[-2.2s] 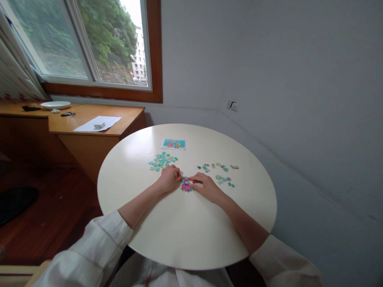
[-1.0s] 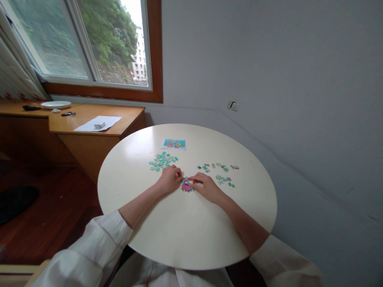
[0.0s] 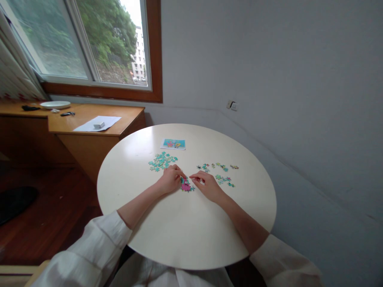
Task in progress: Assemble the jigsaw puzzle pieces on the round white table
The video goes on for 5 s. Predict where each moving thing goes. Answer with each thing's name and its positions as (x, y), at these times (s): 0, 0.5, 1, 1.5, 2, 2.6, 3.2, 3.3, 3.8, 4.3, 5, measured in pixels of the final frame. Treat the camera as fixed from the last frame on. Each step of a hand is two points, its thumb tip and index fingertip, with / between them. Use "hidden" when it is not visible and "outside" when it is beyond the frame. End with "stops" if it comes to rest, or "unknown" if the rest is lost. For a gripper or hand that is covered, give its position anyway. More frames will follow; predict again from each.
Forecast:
right hand: (193, 179)/(188, 179) (193, 179)/(189, 179) (194, 178)/(190, 178) (195, 178)/(190, 177) (195, 178)/(190, 178) (195, 177)/(190, 177) (196, 177)/(192, 176) (197, 176)/(192, 175) (197, 176)/(192, 176) (198, 176)/(194, 176) (232, 172)/(228, 170)

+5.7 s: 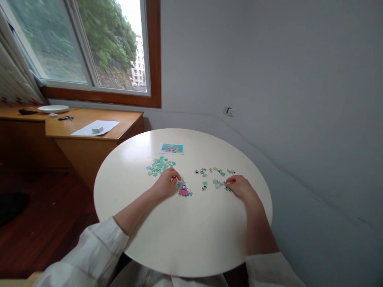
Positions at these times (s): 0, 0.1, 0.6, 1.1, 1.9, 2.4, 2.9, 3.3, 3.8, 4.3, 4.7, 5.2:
teal and pink jigsaw piece: (204, 175) (204, 175) (204, 175) (204, 175) (204, 175) (204, 175) (204, 175) (199, 179) (193, 178) (192, 179) stops
right hand: (226, 184)/(226, 183) (226, 185)/(226, 184) (226, 184)/(226, 183) (226, 184)/(225, 183) (224, 183)/(223, 183) (213, 170)/(212, 167) (202, 175)/(203, 174) (197, 177)/(201, 177) (194, 180)/(192, 176) (193, 181)/(192, 179) stops

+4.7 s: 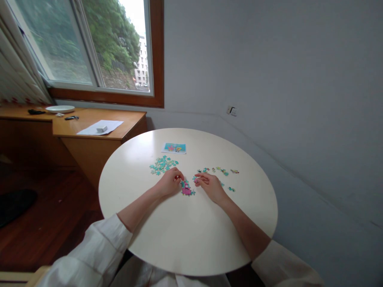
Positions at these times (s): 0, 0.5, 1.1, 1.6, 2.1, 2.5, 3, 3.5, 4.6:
teal and pink jigsaw piece: (194, 179) (193, 179) (190, 180) (188, 181) (186, 180) stops
left hand: (178, 179)/(184, 181) (182, 180)/(187, 181) (186, 182)/(191, 180) (184, 182)/(188, 184) stops
right hand: (196, 180)/(195, 177) (194, 181)/(193, 176) (191, 183)/(192, 180) (191, 184)/(194, 182) (192, 184)/(193, 182) (191, 184)/(193, 183) stops

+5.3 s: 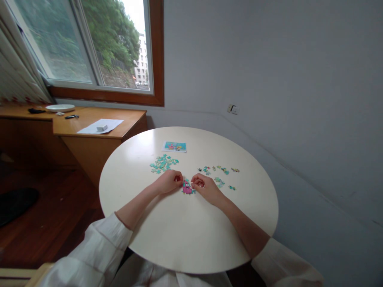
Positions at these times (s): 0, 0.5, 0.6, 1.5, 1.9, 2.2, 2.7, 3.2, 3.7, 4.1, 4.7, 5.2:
right hand: (192, 184)/(192, 184) (192, 185)/(192, 183) (192, 185)/(192, 184) (192, 185)/(192, 184) (192, 185)/(192, 184) (192, 185)/(191, 184) (192, 185)/(192, 184) (192, 185)/(192, 184) (188, 193)/(185, 184) stops

